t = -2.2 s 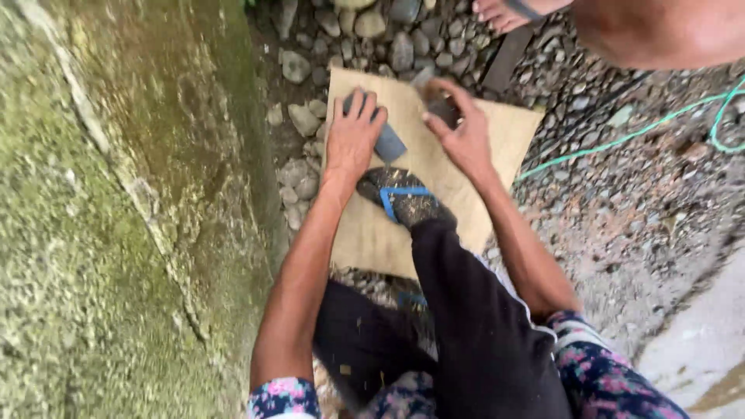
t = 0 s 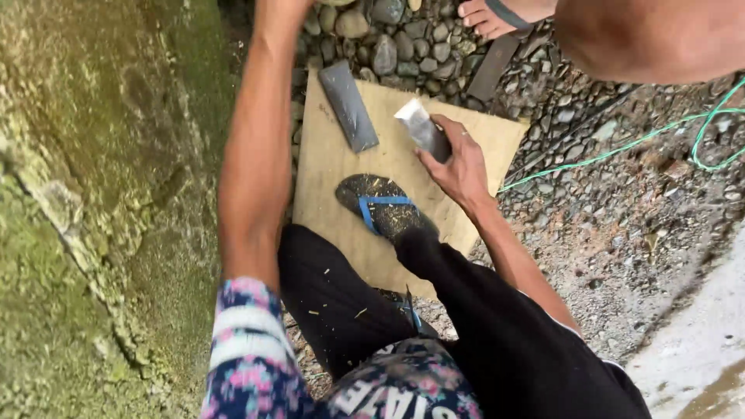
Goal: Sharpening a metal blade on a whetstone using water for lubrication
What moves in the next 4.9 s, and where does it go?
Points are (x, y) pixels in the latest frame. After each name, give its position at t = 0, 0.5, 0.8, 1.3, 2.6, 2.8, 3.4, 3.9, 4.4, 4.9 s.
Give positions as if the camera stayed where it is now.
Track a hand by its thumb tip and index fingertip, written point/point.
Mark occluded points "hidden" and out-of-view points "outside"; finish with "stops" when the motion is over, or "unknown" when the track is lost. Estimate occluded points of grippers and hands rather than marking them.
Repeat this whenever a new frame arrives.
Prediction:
flat steel blade: (424, 130) (386, 136) (357, 117) (343, 94) (364, 139) (342, 99) (342, 94) (347, 116) (361, 153) (347, 109)
dark gray rectangular whetstone: (348, 107) (347, 120) (345, 110) (342, 112) (349, 91) (344, 111) (337, 119) (339, 102) (342, 98) (337, 108)
left hand: outside (357, 160)/(352, 151) (352, 158)/(357, 153) (359, 152)/(362, 154) (357, 143)/(360, 150) (358, 145)/(359, 150) (352, 148)/(351, 165) (355, 149)/(357, 151) (349, 147)/(355, 146) (349, 145)/(351, 146)
right hand: (419, 156)/(432, 121) (374, 151)/(399, 113) (349, 132)/(362, 94) (337, 115)/(349, 78) (353, 153)/(366, 117) (338, 118)/(349, 83) (339, 116)/(351, 79) (338, 133)/(348, 96) (351, 159)/(354, 120) (348, 136)/(357, 101)

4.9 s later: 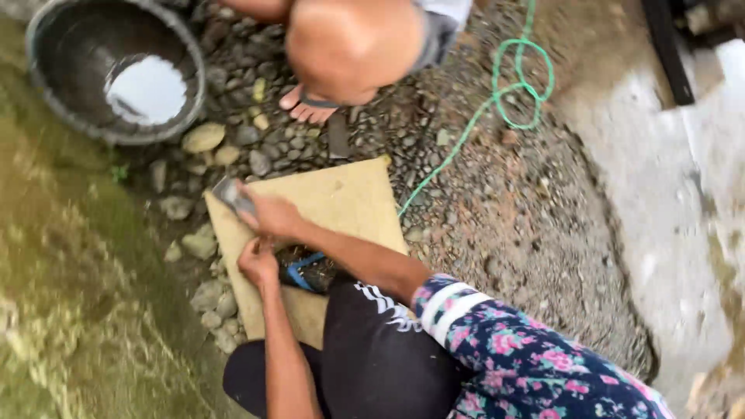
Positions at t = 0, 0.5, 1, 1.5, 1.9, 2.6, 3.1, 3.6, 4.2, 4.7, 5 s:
flat steel blade: (239, 199) (233, 197) (274, 216) (258, 211) (258, 221) (225, 186) (253, 219) (253, 207) (250, 211) (221, 184) (223, 187)
dark gray rectangular whetstone: (237, 207) (233, 210) (243, 193) (233, 191) (243, 198) (238, 198) (244, 197) (245, 190) (238, 187) (249, 200) (247, 203)
right hand: (248, 216)/(245, 191) (234, 213)/(230, 184) (265, 224)/(268, 204) (262, 225)/(263, 203) (251, 224)/(247, 198) (231, 203)/(227, 179) (246, 221)/(240, 197) (250, 217)/(247, 192) (249, 221)/(241, 196) (228, 200)/(222, 172) (229, 201)/(224, 175)

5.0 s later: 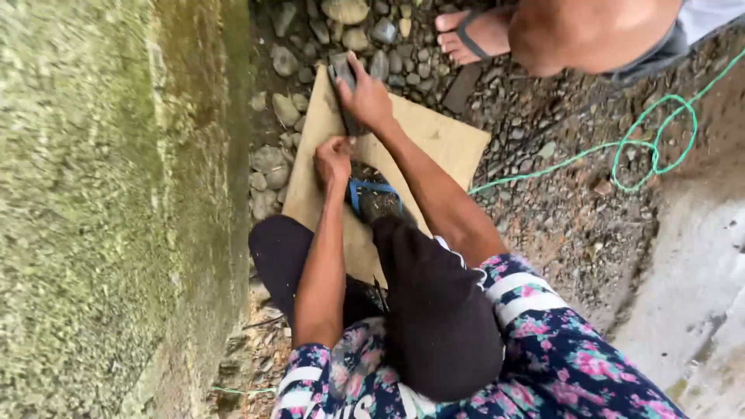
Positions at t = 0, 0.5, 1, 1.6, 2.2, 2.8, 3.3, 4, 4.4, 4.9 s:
flat steel blade: (345, 74) (360, 122) (356, 110) (352, 103) (346, 94) (347, 99) (348, 84) (389, 110) (400, 105) (383, 58)
left hand: (353, 138)/(353, 144) (344, 131)/(349, 139) (344, 134)/(346, 139) (344, 136)/(346, 143) (341, 137)/(347, 144) (340, 135)/(340, 150) (345, 140)/(352, 150) outside outside (393, 84)/(392, 50)
right hand: (342, 93)/(351, 63) (351, 119)/(358, 92) (350, 120)/(358, 94) (349, 121)/(357, 95) (344, 115)/(350, 88) (346, 114)/(354, 85) (345, 98)/(355, 70) (382, 128)/(396, 99) (398, 121)/(405, 90) (378, 92)/(385, 43)

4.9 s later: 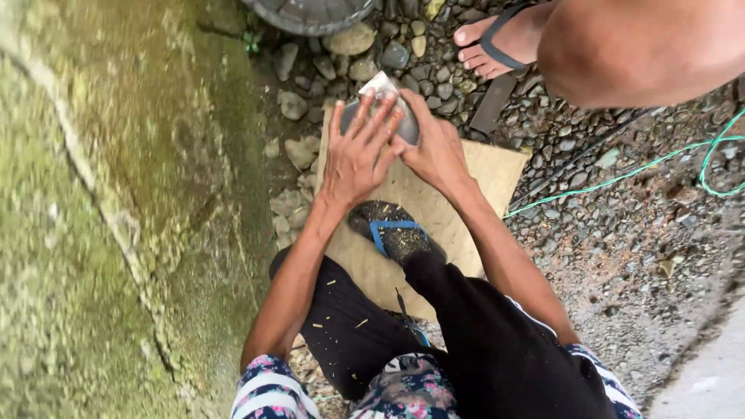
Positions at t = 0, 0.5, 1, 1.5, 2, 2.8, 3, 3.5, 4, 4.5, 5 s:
flat steel blade: (393, 107) (378, 152) (372, 170) (384, 163) (404, 183) (368, 137) (368, 132) (377, 146) (383, 158) (362, 123) (361, 121)
dark gray rectangular whetstone: (350, 121) (350, 121) (350, 121) (350, 121) (350, 121) (364, 132) (363, 128) (372, 123) (368, 110) (365, 125) (364, 126)
left hand: (403, 141)/(401, 103) (348, 144)/(349, 140) (348, 143)/(346, 131) (341, 144)/(348, 123) (381, 178)/(389, 160) (369, 177)/(370, 173) (371, 176)/(375, 176) (376, 169)/(370, 181) (370, 161)/(374, 170) stops
right hand: (391, 143)/(394, 92) (373, 177)/(369, 134) (374, 194)/(363, 152) (384, 187)/(377, 142) (419, 183)/(384, 179) (366, 154)/(379, 113) (361, 151)/(378, 111) (372, 151)/(382, 119) (373, 159)/(383, 126) (361, 146)/(370, 114) (359, 140)/(367, 109)

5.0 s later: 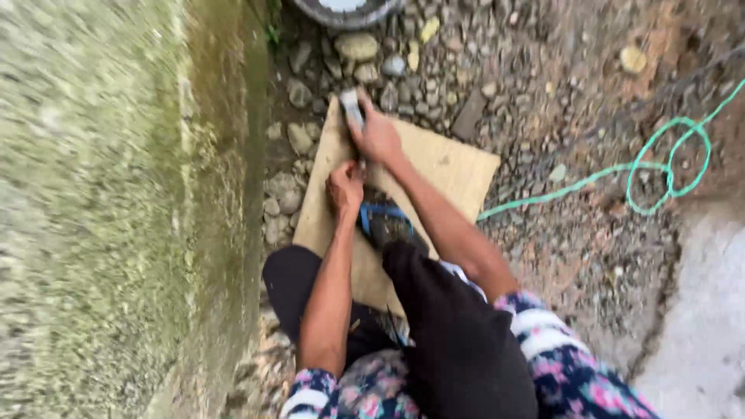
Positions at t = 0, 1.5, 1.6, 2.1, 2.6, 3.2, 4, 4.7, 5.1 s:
flat steel blade: (354, 111) (353, 120) (365, 157) (353, 122) (350, 111) (349, 112) (345, 101) (377, 73) (403, 128)
dark gray rectangular whetstone: (352, 126) (347, 120) (353, 116) (346, 108) (348, 126) (346, 118) (341, 116) (355, 117) (355, 117)
left hand: (357, 161)/(359, 165) (350, 160)/(354, 165) (348, 156)/(353, 159) (346, 155)/(348, 162) (355, 158)/(356, 164) (351, 155)/(352, 160) (347, 175)/(351, 180) (336, 133)/(335, 133) outside
right hand: (351, 127)/(359, 102) (352, 141)/(359, 117) (355, 153)/(363, 130) (350, 143)/(357, 120) (347, 127)/(356, 101) (348, 126)/(353, 102) (350, 160)/(359, 138) (365, 86)/(387, 48) (402, 142)/(407, 113)

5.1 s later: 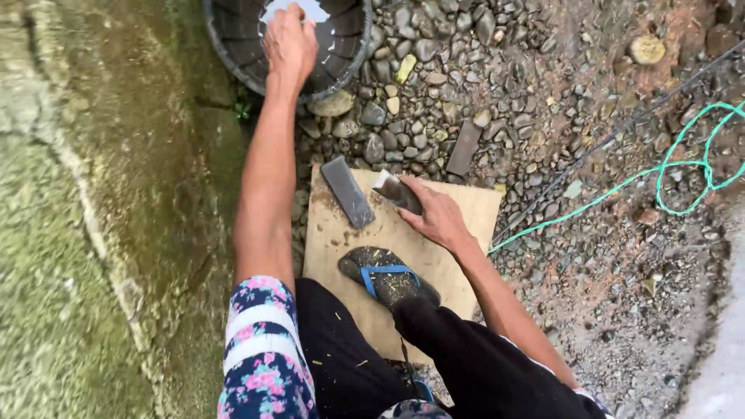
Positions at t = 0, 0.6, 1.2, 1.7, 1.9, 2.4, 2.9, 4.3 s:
flat steel blade: (398, 193) (390, 150) (400, 188) (381, 199) (375, 197) (354, 199) (349, 179) (353, 194)
dark gray rectangular whetstone: (347, 192) (347, 192) (347, 192) (347, 192) (347, 192) (348, 183) (347, 183) (348, 167)
left hand: (310, 19)/(303, 18) (410, 168)/(404, 140) (373, 173)/(375, 172) (352, 181)/(358, 179) (329, 193)/(332, 195) (354, 229)/(359, 238) (359, 220)/(365, 223) (350, 208)/(357, 210)
right hand: (399, 208)/(401, 177) (388, 179)/(392, 143) (397, 207)/(394, 170) (388, 219)/(382, 183) (377, 218)/(379, 180) (350, 209)/(357, 183) (346, 199)/(353, 166) (349, 209)/(358, 184)

